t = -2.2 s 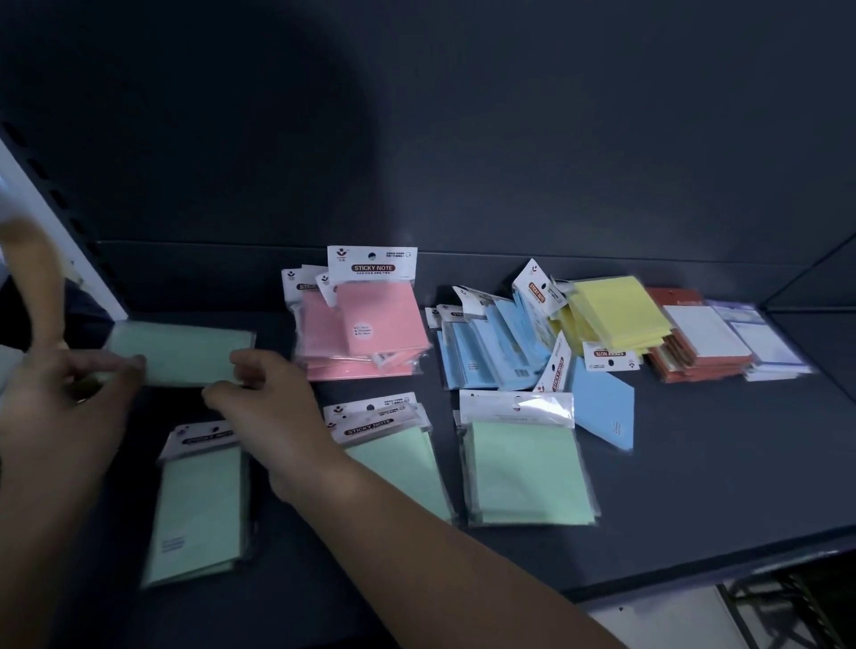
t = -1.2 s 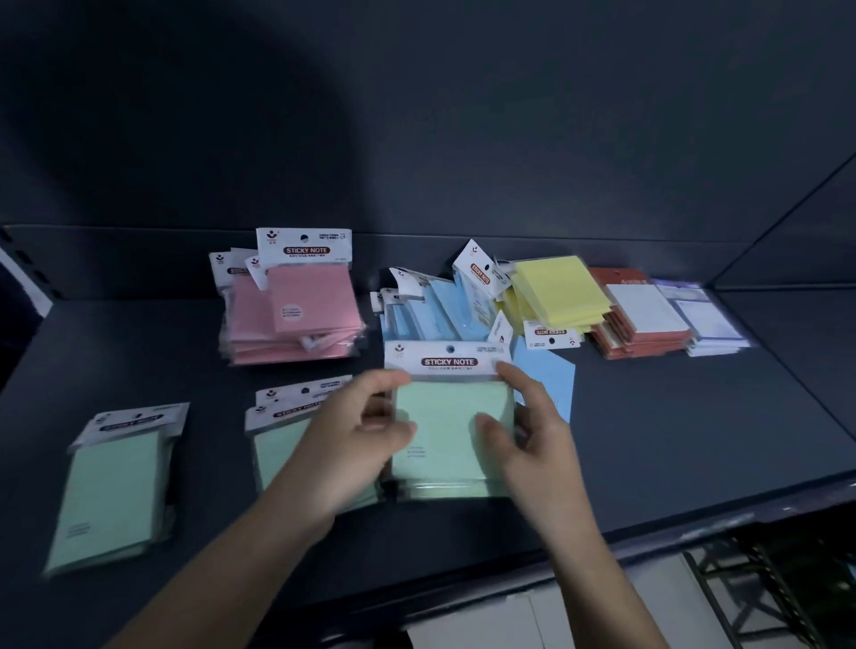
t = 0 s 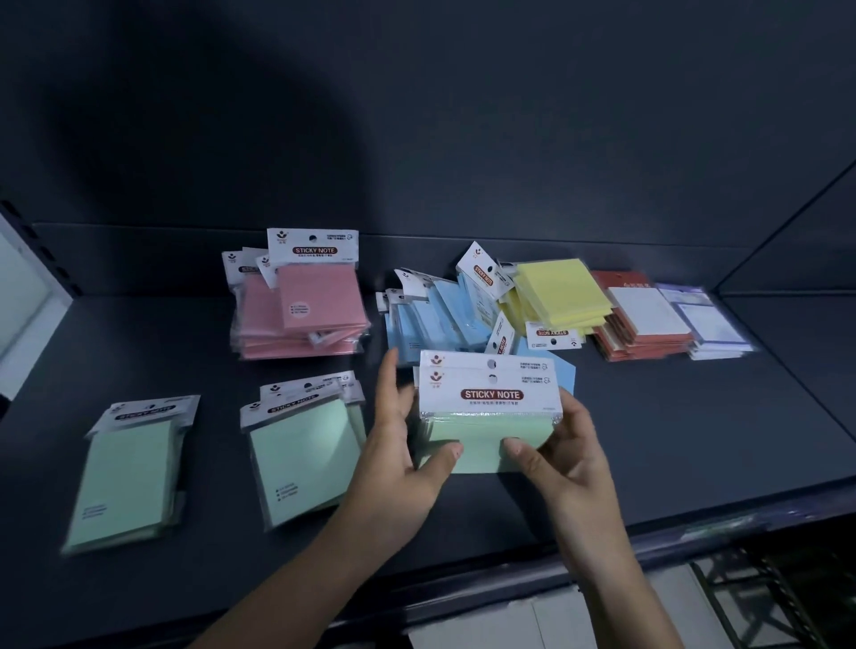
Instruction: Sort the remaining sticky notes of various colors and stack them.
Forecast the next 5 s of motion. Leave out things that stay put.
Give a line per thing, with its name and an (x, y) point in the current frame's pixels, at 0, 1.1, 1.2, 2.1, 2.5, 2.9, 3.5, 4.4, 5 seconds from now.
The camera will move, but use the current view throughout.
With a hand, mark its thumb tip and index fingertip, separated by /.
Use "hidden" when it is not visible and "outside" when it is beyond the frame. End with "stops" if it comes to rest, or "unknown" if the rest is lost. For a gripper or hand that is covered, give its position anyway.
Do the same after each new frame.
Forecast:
wide green sticky note pack: (488, 426) (137, 281) (135, 273) (129, 279) (129, 279) (129, 279) (129, 279) hidden hidden
stack of wide green sticky note packs: (487, 412) (138, 276) (137, 268) (180, 249) stops
stack of square green sticky note packs: (305, 448) (305, 448) (305, 448) (305, 448) (306, 443) (330, 438) (288, 392) (141, 307) (134, 296)
left hand: (455, 444)/(412, 343) (127, 293)/(84, 242) (128, 287)/(74, 234) (160, 351)/(107, 310) (323, 493)/(282, 431) (354, 460)/(308, 400) (285, 424)/(242, 349) (138, 336)/(104, 302) (127, 324)/(109, 298)
right hand: (506, 443)/(523, 386) (183, 276)/(201, 239) (184, 268)/(200, 228) (288, 318)/(267, 298) (319, 451)/(341, 432) (361, 444)/(371, 398) (320, 403)/(321, 356) (160, 332)/(195, 242) (141, 324)/(179, 229)

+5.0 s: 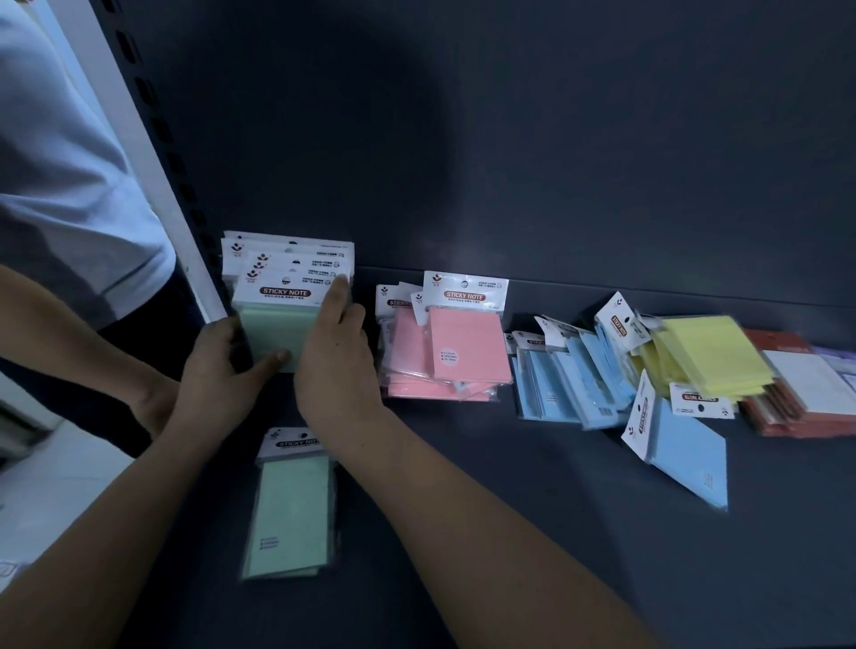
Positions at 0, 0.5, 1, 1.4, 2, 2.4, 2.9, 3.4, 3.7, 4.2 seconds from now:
stack of square green sticky note packs: (284, 321) (285, 319) (297, 295) stops
stack of narrow green sticky note packs: (292, 506) (292, 506) (295, 504) (307, 464) (282, 365) (285, 346) stops
square pink sticky note pack: (467, 335) (467, 335) (467, 335) (467, 335) (467, 335) (467, 335) (467, 335) (469, 333) (484, 345) (537, 492)
left hand: (283, 351)/(269, 325) (289, 355)/(272, 321) (299, 483)/(276, 486) (316, 497)/(281, 447) (277, 400)/(263, 354) (279, 381)/(254, 324) (256, 370)/(235, 347) (441, 407)/(431, 363) (480, 383)/(465, 357) (499, 498)/(503, 443)
right hand: (303, 356)/(344, 268) (321, 355)/(349, 268) (311, 511)/(322, 487) (358, 484)/(345, 426) (312, 394)/(318, 352) (306, 375)/(317, 327) (308, 383)/(328, 359) (491, 381)/(492, 343) (507, 402)/(504, 358) (547, 469)/(563, 453)

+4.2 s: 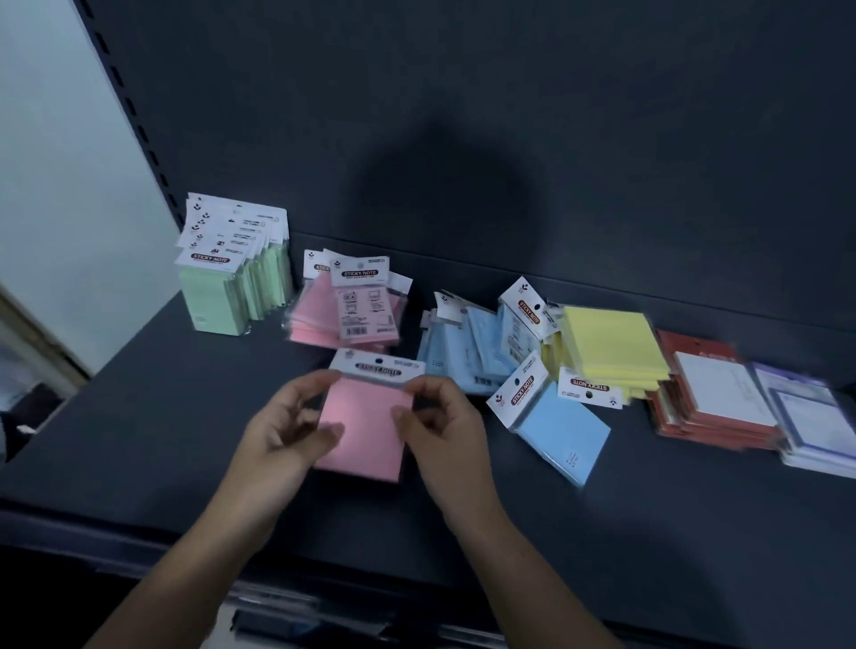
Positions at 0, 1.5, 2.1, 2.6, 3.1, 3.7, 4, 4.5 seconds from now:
square pink sticky note pack: (365, 419) (329, 458) stops
narrow pink sticky note pack: (364, 301) (311, 364) (454, 459) (435, 466) (457, 461) stops
wide pink sticky note pack: (314, 308) (314, 308) (314, 308) (314, 308) (319, 297) (316, 332) (323, 386) (195, 400)
left hand: (341, 425)/(345, 374) (311, 365)/(329, 355) (457, 510)/(428, 393) (363, 394)/(360, 342) (312, 340)/(300, 296) (329, 358)/(328, 332) (304, 448)/(340, 409) (190, 365)/(174, 346)
right hand: (392, 408)/(397, 390) (305, 406)/(295, 376) (465, 454)/(472, 428) (427, 432)/(416, 408) (344, 346)/(370, 315) (329, 335)/(316, 340) (335, 380)/(329, 369) (240, 392)/(253, 362)

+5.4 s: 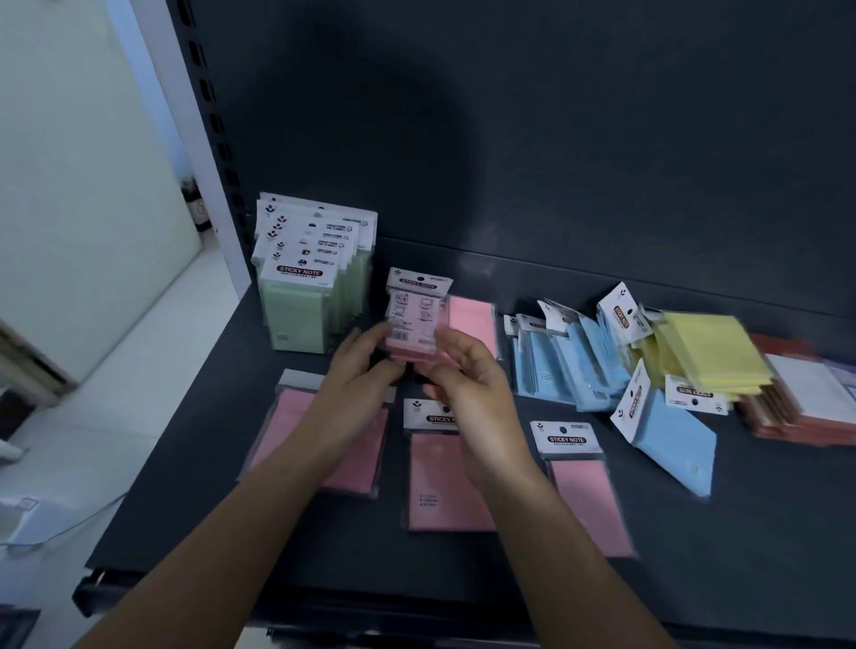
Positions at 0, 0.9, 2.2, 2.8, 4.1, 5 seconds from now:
narrow pink sticky note pack: (416, 316) (560, 454) (630, 505) (630, 505) hidden hidden
narrow pink sticky note pack: (472, 322) (472, 322) (472, 328) (473, 365) (588, 496) (608, 499)
wide pink sticky note pack: hidden (457, 340) (457, 340) (457, 340) (457, 340) (425, 341)
left hand: (405, 354)/(401, 315) (538, 455)/(535, 398) (478, 361)/(470, 320) (458, 352)/(449, 332) (540, 452)/(557, 417) (396, 351)/(385, 336)
right hand: (424, 367)/(428, 327) (552, 443)/(572, 398) (472, 381)/(489, 335) (499, 370)/(508, 354) (611, 474)/(602, 451) (466, 359)/(466, 351)

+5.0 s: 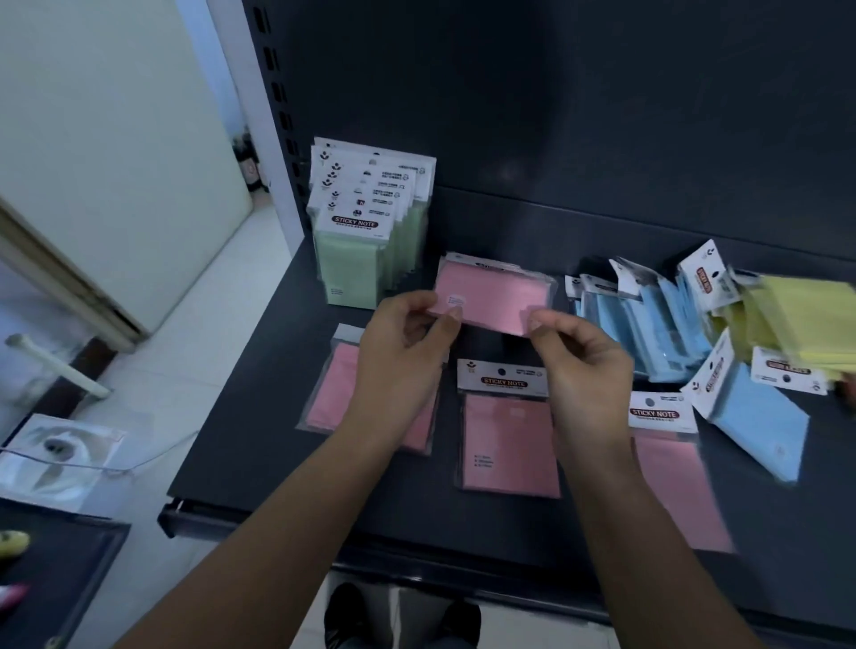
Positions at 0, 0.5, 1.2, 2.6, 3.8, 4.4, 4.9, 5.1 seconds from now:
wide pink sticky note pack: (491, 296) (494, 411) (385, 392) hidden hidden hidden hidden hidden
wide pink sticky note pack: hidden (490, 296) (490, 296) (376, 394) (375, 403) stops
square pink sticky note pack: hidden hidden hidden (475, 292) (527, 387) (516, 446) (504, 451) (504, 451)
wide pink sticky note pack: hidden hidden hidden (521, 304) (521, 304) (521, 304) (502, 299) (503, 308)
left hand: (454, 308)/(442, 292) (469, 422)/(473, 355) (427, 339)/(401, 294) (361, 362)/(333, 326) (496, 399)/(501, 352) (490, 422)/(491, 375) (472, 292)/(459, 287) (460, 306)/(460, 295)
right hand: (528, 319)/(530, 310) (508, 404)/(523, 359) (499, 350)/(519, 308) (409, 403)/(419, 344) (543, 385)/(559, 363) (541, 429)/(534, 395) (525, 322)/(530, 319) (511, 307)/(504, 306)

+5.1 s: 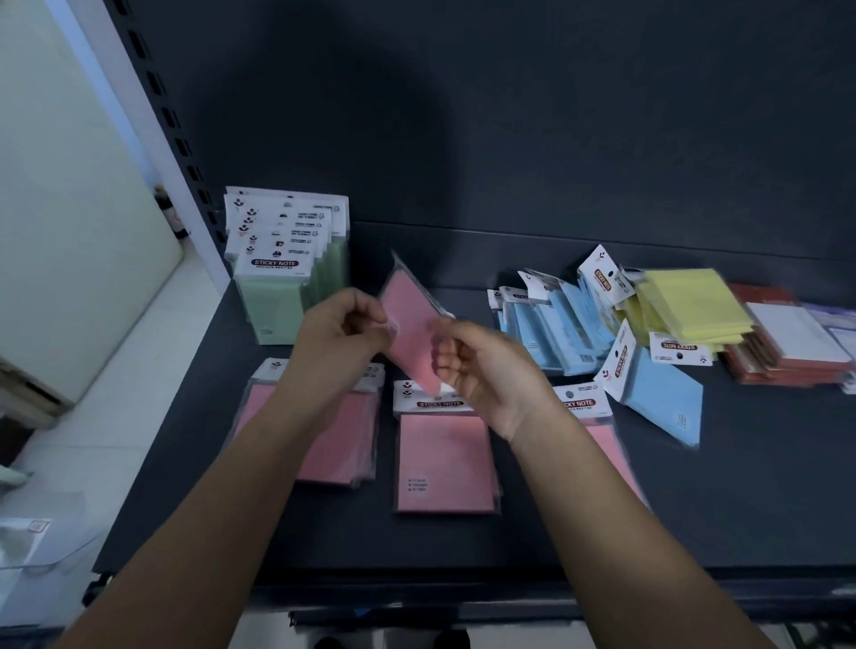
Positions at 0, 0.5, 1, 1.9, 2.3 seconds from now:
wide pink sticky note pack: (415, 328) (283, 378) (267, 426) (254, 415) (257, 410)
left hand: (386, 330)/(382, 320) (248, 383)/(253, 334) (255, 436)/(239, 396) (259, 431)/(251, 375) (268, 423)/(239, 365)
right hand: (433, 325)/(427, 325) (363, 334)/(376, 318) (348, 388)/(344, 352) (340, 409)/(330, 366) (342, 411)/(333, 363)

